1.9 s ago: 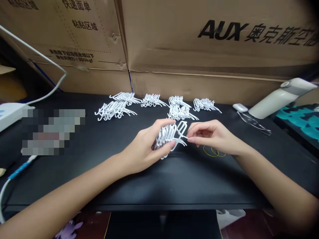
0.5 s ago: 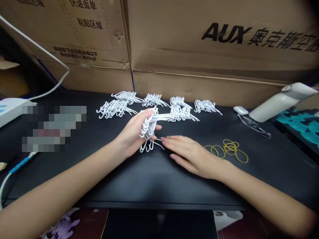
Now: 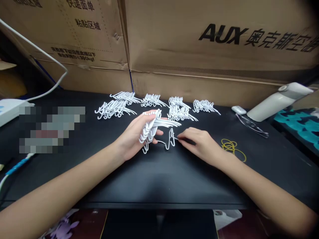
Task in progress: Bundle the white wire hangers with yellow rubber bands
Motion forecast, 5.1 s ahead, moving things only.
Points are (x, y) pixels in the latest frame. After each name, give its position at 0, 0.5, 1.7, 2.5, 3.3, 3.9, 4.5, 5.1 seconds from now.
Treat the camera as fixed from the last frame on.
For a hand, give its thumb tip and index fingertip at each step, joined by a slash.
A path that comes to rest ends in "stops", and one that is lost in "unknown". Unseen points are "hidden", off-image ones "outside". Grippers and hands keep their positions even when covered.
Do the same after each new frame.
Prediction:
bunch of white wire hangers: (152, 128) (164, 140) (165, 142) stops
single white wire hanger: (170, 139) (184, 120) (193, 128) (186, 128) (177, 133) (172, 136) (174, 139) (176, 140)
left hand: (157, 116)/(159, 114) (178, 139)/(174, 123) (175, 146)/(170, 122) (175, 149)/(173, 124) (175, 135)/(171, 123) (174, 136)/(170, 125) (175, 140)/(172, 126) (176, 143)/(172, 125)
right hand: (181, 141)/(177, 142) (196, 123)/(200, 119) (205, 131)/(215, 128) (200, 132)/(208, 129) (189, 133)/(194, 130) (185, 141)/(190, 139) (189, 142)/(192, 137) (188, 140)/(190, 138)

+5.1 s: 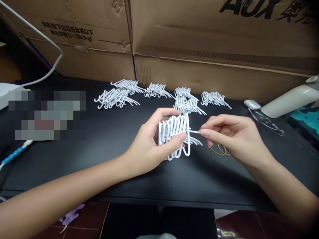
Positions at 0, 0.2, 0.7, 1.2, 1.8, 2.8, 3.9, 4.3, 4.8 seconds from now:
bunch of white wire hangers: (173, 137) (175, 138) (177, 143) (178, 149) (178, 149) (177, 147) (175, 145) (173, 144) (159, 131)
left hand: (187, 138)/(182, 117) (187, 137)/(182, 117) (190, 142)/(186, 121) (195, 152)/(189, 132) (197, 161)/(193, 134) (194, 145)/(191, 128) (190, 137)/(189, 129) (187, 130)/(185, 128) (177, 117)/(180, 113)
right hand: (200, 135)/(202, 132) (196, 143)/(200, 140) (188, 152)/(185, 148) (188, 154)/(186, 155) (190, 153)/(189, 153) (191, 149)/(189, 145) (193, 146)/(190, 144) (192, 146)/(190, 142) (205, 141)/(201, 126)

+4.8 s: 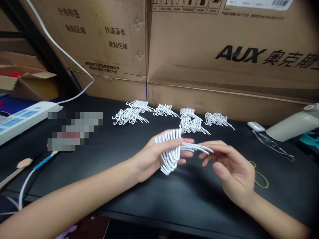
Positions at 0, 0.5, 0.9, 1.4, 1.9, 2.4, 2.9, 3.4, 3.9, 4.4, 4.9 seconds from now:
bunch of white wire hangers: (170, 150) (159, 134) (166, 143) (175, 158) (179, 166) (180, 167) (179, 166) (178, 166) (179, 166) stops
single white wire hanger: (158, 149) (157, 154) (180, 154) (229, 126) (221, 144) (205, 150) (196, 155) (193, 156) (192, 158) (192, 161) hidden
left hand: (185, 140)/(187, 135) (163, 118)/(166, 117) (176, 131)/(175, 126) (190, 150)/(184, 141) (195, 159)/(189, 149) (197, 161)/(193, 149) (196, 160)/(190, 150) (195, 159)/(190, 151) (195, 159)/(189, 145) (196, 159)/(192, 148) (194, 157)/(190, 148)
right hand: (209, 162)/(206, 148) (173, 157)/(171, 152) (192, 152)/(193, 154) (236, 136)/(237, 141) (236, 151)/(243, 151) (222, 157)/(226, 160) (214, 159)/(216, 159) (210, 158)/(211, 160) (208, 158)/(209, 164) (211, 165)/(211, 168) (211, 166)/(210, 169)

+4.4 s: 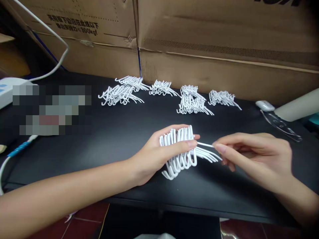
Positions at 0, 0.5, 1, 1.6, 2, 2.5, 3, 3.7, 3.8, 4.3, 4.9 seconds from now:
bunch of white wire hangers: (178, 151) (177, 148) (176, 147) (177, 151) (178, 151) (181, 155) (181, 157) (184, 165) (184, 164) (190, 162) (202, 162)
left hand: (199, 143)/(193, 129) (197, 140)/(191, 129) (197, 136)/(190, 128) (200, 143)/(191, 132) (202, 147)/(192, 133) (211, 164)/(197, 138) (207, 154)/(195, 138) (210, 156)/(201, 148) (209, 153)/(203, 148) (206, 137)/(199, 141) (204, 199)/(225, 132)
right hand: (216, 149)/(215, 152) (216, 149)/(215, 154) (213, 154)/(211, 150) (204, 160)/(199, 150) (203, 158)/(199, 153) (200, 161)/(194, 156) (201, 161)/(195, 157) (197, 166)/(201, 174) (197, 165)/(201, 173) (201, 162)/(201, 169) (214, 161)/(210, 168)

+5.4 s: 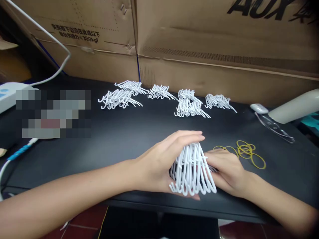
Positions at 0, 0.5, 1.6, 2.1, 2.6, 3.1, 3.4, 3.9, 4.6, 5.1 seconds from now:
bunch of white wire hangers: (192, 170) (192, 171) (196, 163) (194, 161) (190, 166) (187, 168) (188, 170) (190, 172) stops
left hand: (198, 212)/(213, 141) (195, 224)/(211, 139) (198, 218)/(194, 119) (209, 187)/(209, 181) (210, 185)/(201, 182) (205, 188)/(190, 179) (204, 190)/(192, 180) (205, 196)/(195, 185) (202, 197)/(190, 184) (204, 196)/(196, 184)
right hand: (203, 169)/(203, 175) (200, 173)/(200, 178) (204, 167)/(206, 172) (203, 166)/(211, 174) (199, 168)/(209, 176) (192, 175)/(201, 175) (195, 176)/(203, 180) (199, 178)/(204, 183) (197, 183)/(205, 184) (199, 181)/(201, 182)

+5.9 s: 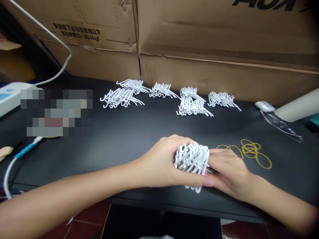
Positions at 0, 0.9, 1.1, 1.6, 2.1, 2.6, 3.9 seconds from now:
bunch of white wire hangers: (192, 163) (185, 152) stops
yellow rubber band: (224, 148) hidden hidden hidden hidden hidden (223, 133)
left hand: (213, 191)/(203, 160) (206, 155)/(203, 153) (206, 155)/(203, 154) (210, 160)/(203, 156) (209, 155)/(206, 152) (207, 154)/(204, 153) (209, 153)/(205, 145)
right hand: (201, 172)/(204, 175) (203, 157)/(200, 152) (203, 158)/(200, 152) (207, 158)/(201, 156) (205, 160)/(198, 155) (203, 158)/(196, 152) (227, 130)/(231, 130)

